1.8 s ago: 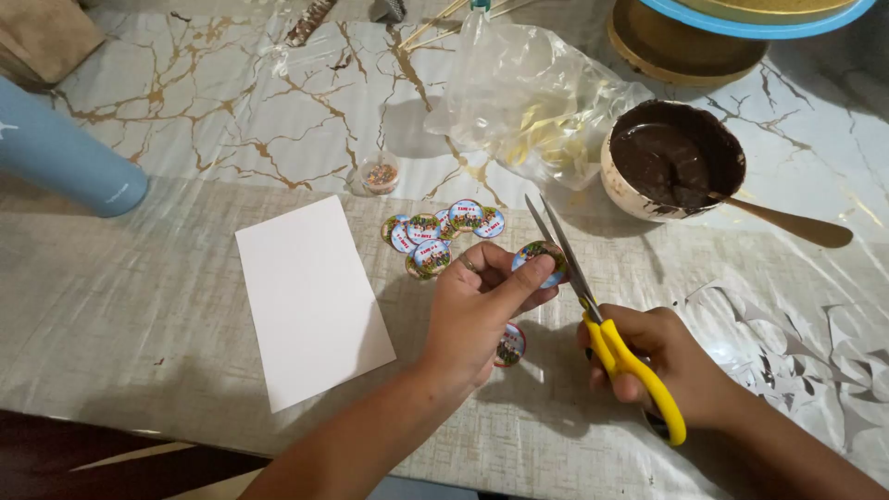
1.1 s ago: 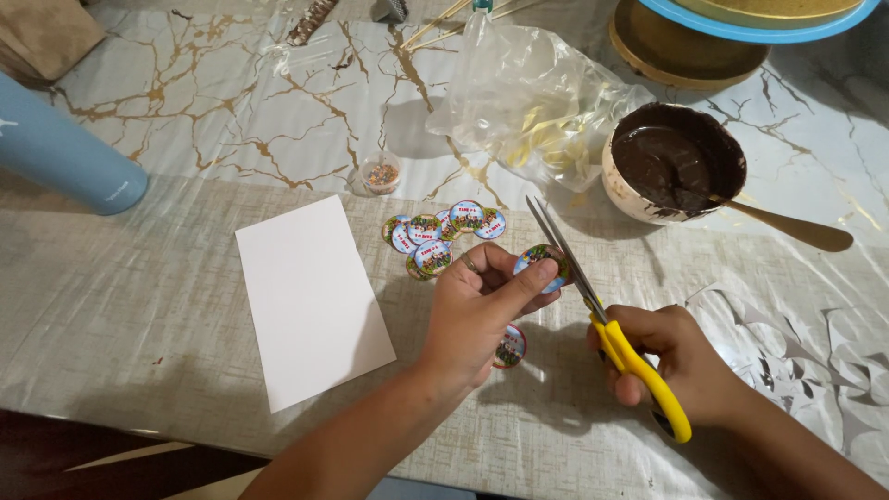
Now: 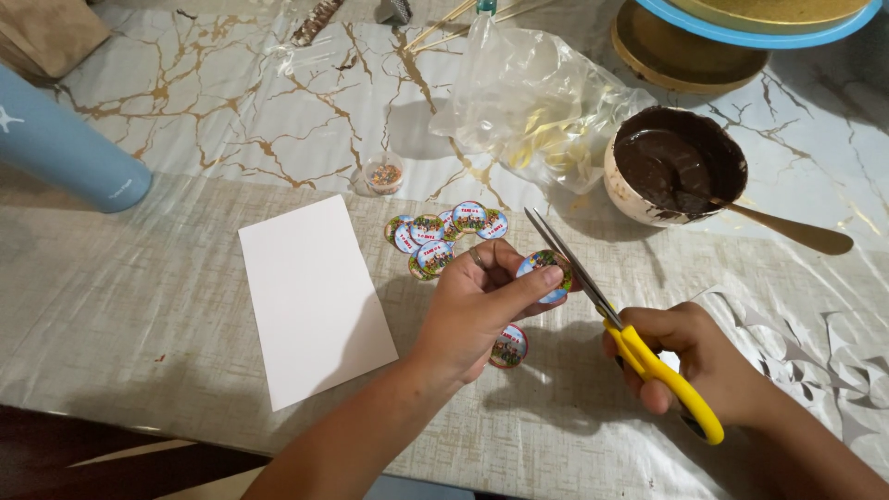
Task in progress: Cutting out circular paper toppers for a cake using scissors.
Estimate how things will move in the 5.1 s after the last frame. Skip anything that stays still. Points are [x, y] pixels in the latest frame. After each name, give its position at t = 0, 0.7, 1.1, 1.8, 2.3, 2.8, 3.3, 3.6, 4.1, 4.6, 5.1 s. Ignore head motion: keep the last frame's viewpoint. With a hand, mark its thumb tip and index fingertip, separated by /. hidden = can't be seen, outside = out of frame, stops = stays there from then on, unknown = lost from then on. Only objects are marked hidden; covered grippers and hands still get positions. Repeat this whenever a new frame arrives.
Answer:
yellow-handled scissors: [621, 331] [626, 317] [623, 316] [612, 324] [612, 324] [611, 324] [627, 307] [622, 318] [617, 329] stops
round printed paper topper: [545, 276] [527, 267] [534, 255] [540, 270] [539, 269] [539, 266] [525, 256] [546, 265] [539, 278] stops
left hand: [542, 274]/[519, 274] [529, 263]/[514, 256] [536, 261]/[539, 252] [541, 268]/[539, 268] [538, 266]/[538, 266] [537, 264]/[537, 263] [533, 261]/[539, 250] [538, 264]/[541, 264] [536, 274]/[535, 275] stops
right hand: [653, 404]/[619, 365] [640, 393]/[626, 356] [638, 390]/[619, 348] [627, 399]/[611, 354] [622, 397]/[611, 354] [623, 397]/[612, 355] [640, 378]/[622, 342] [631, 392]/[620, 349] [625, 401]/[621, 362] stops

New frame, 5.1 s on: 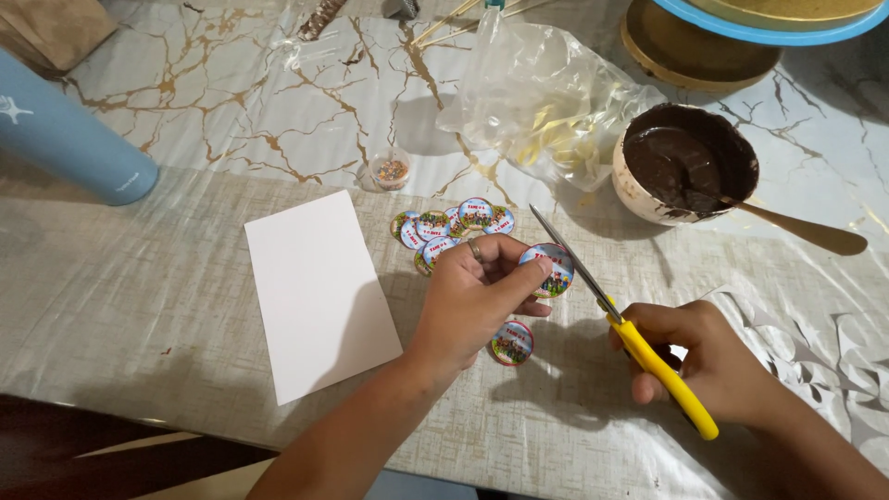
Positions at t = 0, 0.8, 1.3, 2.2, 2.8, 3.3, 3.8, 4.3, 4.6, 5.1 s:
round printed paper topper: [546, 269] [546, 270] [546, 271] [541, 275] [550, 290] [538, 272] [546, 270] [546, 270] [549, 268] [546, 275]
left hand: [541, 263]/[539, 267] [541, 263]/[538, 269] [540, 265]/[538, 268] [539, 269]/[537, 270] [548, 283]/[547, 278] [543, 272]/[551, 253] [546, 272]/[539, 223] [548, 272]/[537, 224] [548, 263]/[549, 257] [548, 269]/[549, 266]
right hand: [626, 399]/[623, 352] [624, 396]/[625, 353] [631, 397]/[623, 352] [646, 397]/[636, 356] [642, 411]/[636, 360] [637, 397]/[637, 346] [637, 395]/[633, 347] [627, 394]/[630, 343] [627, 390]/[627, 342] [633, 396]/[628, 345]

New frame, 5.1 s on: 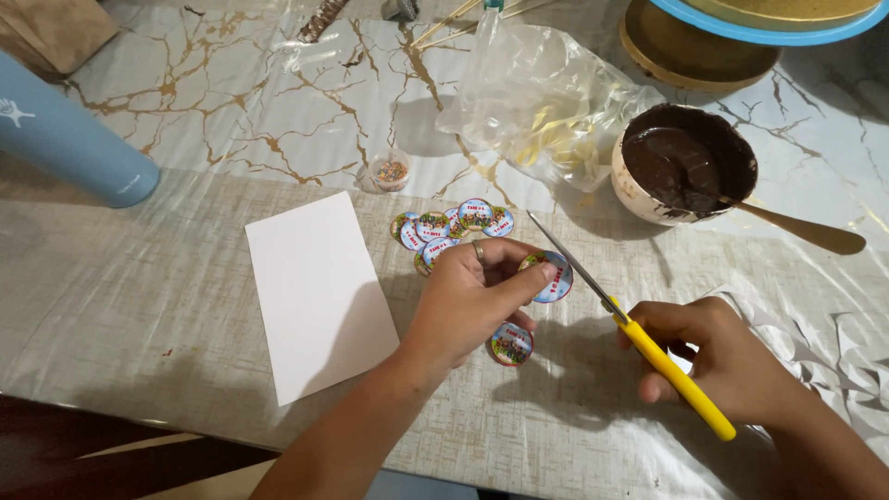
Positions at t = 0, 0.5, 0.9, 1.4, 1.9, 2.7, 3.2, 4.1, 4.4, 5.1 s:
yellow-handled scissors: [626, 324] [626, 330] [626, 331] [623, 330] [632, 336] [634, 336] [636, 337] [646, 305] [641, 308] [632, 315]
round printed paper topper: [546, 276] [549, 286] [547, 288] [548, 288] [547, 293] [548, 295] [550, 296] [550, 301] [520, 335] [512, 344]
left hand: [548, 270]/[549, 268] [548, 279]/[552, 274] [546, 281]/[551, 277] [548, 282]/[552, 277] [549, 286]/[553, 280] [550, 286]/[556, 281] [551, 287]/[557, 281] [546, 296]/[540, 272] [528, 331]/[537, 317] [528, 332]/[530, 324]
right hand: [634, 397]/[628, 346] [628, 405]/[636, 354] [636, 408]/[634, 357] [620, 408]/[629, 356] [649, 412]/[639, 360] [656, 412]/[644, 366] [664, 413]/[646, 362] [647, 376]/[650, 334] [638, 384]/[643, 336] [638, 389]/[641, 342]

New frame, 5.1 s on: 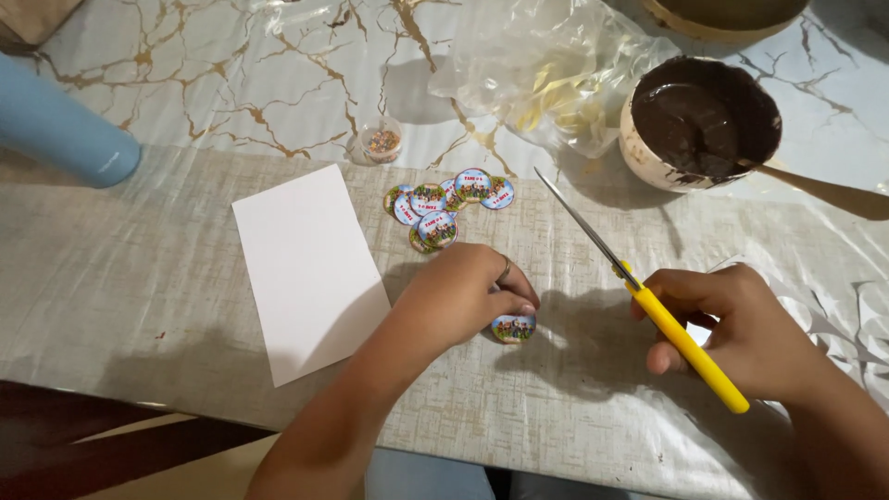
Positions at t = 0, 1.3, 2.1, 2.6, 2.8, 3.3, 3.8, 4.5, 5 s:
yellow-handled scissors: [638, 290] [634, 298] [604, 279] [605, 266] [604, 272] [590, 283] [595, 273] stops
left hand: [527, 310]/[529, 302] [500, 342]/[532, 318] [508, 333]/[514, 315] [449, 199]/[436, 159] [456, 213]/[446, 187] [439, 210]/[442, 173] [401, 192]/[409, 165] [393, 194]/[399, 165] [416, 210]/[430, 174]
right hand: [642, 368]/[646, 319] [640, 376]/[642, 320] [600, 337]/[606, 320] [602, 319]/[603, 313] [601, 324]/[603, 319] [590, 340]/[593, 318] [596, 321]/[594, 308] [589, 328]/[590, 315] [586, 321]/[594, 315]

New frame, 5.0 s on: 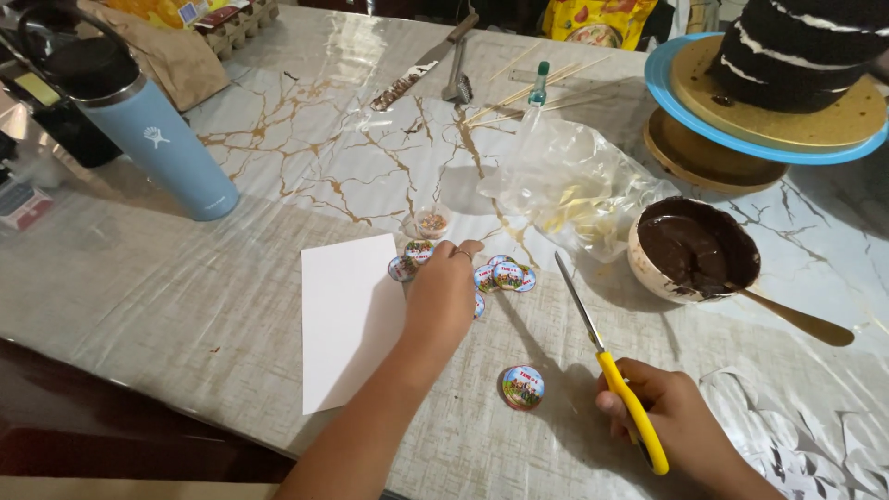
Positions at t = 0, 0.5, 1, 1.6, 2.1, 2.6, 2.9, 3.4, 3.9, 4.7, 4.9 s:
yellow-handled scissors: [603, 354] [602, 351] [603, 351] [607, 349] [613, 348] [612, 345] [613, 348] [613, 348] [634, 346] [631, 347] [627, 353]
round printed paper topper: hidden [492, 269] [535, 299] [549, 302] [546, 276] [551, 280] [550, 280] [551, 280] [556, 295] [549, 284] [547, 280]
left hand: [460, 272]/[476, 247] [508, 279]/[506, 253] [540, 292]/[533, 289] [542, 291]/[542, 296] [542, 289]/[528, 275] [545, 284]/[545, 278] [545, 287]/[541, 274] [540, 282]/[543, 274] [541, 300]/[545, 289] [548, 287]/[550, 255] [544, 286]/[545, 277]
right hand: [595, 395]/[602, 393] [594, 393]/[603, 393] [599, 395]/[600, 396] [602, 391]/[602, 394] [603, 386]/[609, 389] [606, 387]/[606, 383] [604, 385]/[608, 387] [608, 389]/[608, 386] [628, 388]/[620, 376] [625, 389]/[615, 377] [616, 401]/[616, 383]

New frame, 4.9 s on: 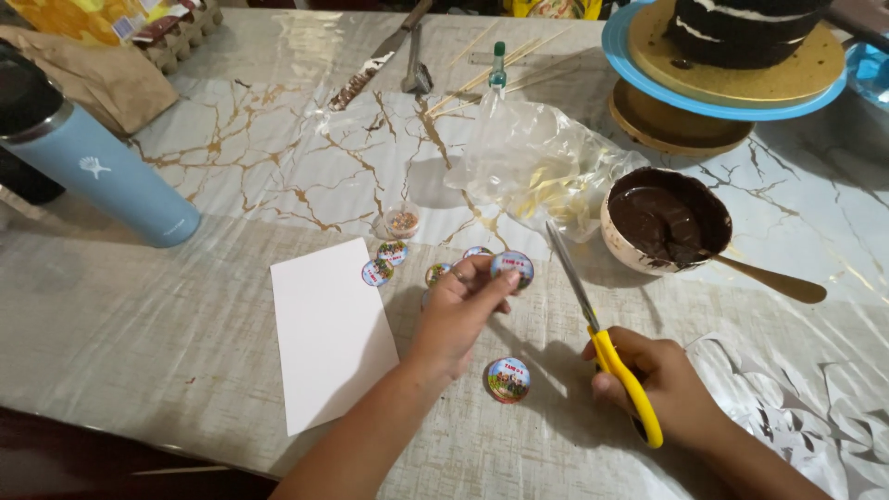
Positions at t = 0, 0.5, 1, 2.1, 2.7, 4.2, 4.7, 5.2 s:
yellow-handled scissors: [599, 333] [594, 343] [591, 354] [584, 353] [601, 343] [592, 356] [587, 354] [589, 349]
round printed paper topper: [511, 271] [522, 285] [505, 293] [516, 300] [508, 283] [521, 298] stops
left hand: [509, 278]/[510, 268] [519, 291]/[523, 285] [508, 294]/[513, 307] [519, 305]/[522, 320] [508, 284]/[506, 272] [519, 297]/[502, 295] stops
right hand: [592, 383]/[592, 364] [596, 398]/[587, 371] [609, 408]/[579, 374] [599, 408]/[577, 377] [616, 392]/[589, 366] [610, 416]/[592, 387] [596, 417]/[590, 386] [595, 410]/[594, 386]

